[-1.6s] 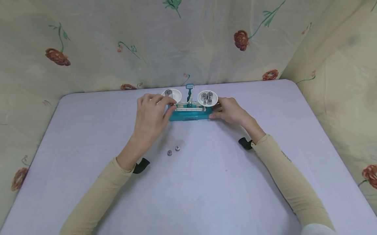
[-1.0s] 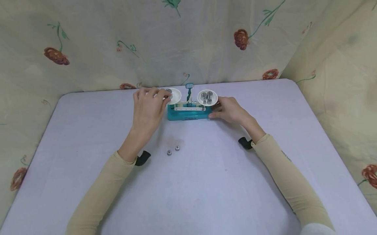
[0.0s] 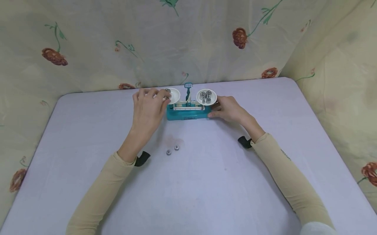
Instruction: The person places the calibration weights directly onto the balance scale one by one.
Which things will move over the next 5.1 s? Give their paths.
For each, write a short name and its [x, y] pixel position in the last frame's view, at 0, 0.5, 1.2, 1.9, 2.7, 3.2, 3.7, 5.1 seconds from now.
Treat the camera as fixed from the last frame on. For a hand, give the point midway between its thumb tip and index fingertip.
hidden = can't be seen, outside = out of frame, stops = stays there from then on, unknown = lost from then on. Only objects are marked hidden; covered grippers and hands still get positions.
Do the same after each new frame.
small metal calibration weight: [176, 148] [176, 148] [176, 148] [176, 148] [176, 148] hidden hidden [177, 139]
left hand: [176, 100] [176, 101] [180, 111] [185, 119] [187, 128] [189, 135] [187, 142] [183, 137]

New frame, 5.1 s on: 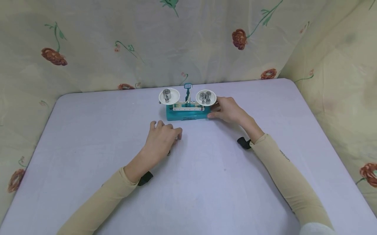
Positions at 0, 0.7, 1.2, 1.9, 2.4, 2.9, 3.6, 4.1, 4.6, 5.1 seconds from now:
small metal calibration weight: [176, 139] [177, 131] [178, 126] [176, 116] [174, 106] [174, 99] stops
left hand: [183, 137] [183, 131] [184, 126] [183, 116] [180, 106] [181, 102] [181, 97] stops

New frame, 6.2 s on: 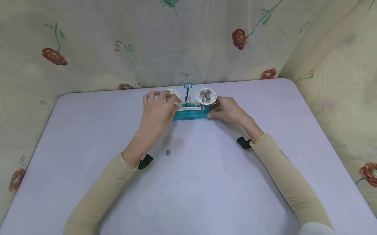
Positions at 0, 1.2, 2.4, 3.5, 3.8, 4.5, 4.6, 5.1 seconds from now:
small metal calibration weight: [168, 152] [168, 152] [168, 152] [168, 151] [169, 148] [170, 143] [170, 143] [172, 137]
left hand: [184, 106] [186, 120] [184, 135] [176, 148] [177, 146] [177, 141] [176, 141] [176, 137]

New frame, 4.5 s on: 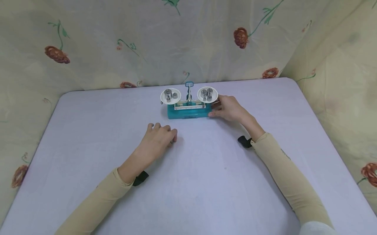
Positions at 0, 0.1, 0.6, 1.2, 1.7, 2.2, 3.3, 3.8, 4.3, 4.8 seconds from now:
small metal calibration weight: [171, 142] [171, 142] [173, 136] [175, 128] [172, 121] [170, 107] [171, 98] stops
left hand: [178, 140] [178, 140] [177, 136] [181, 127] [180, 121] [178, 109] [180, 99] stops

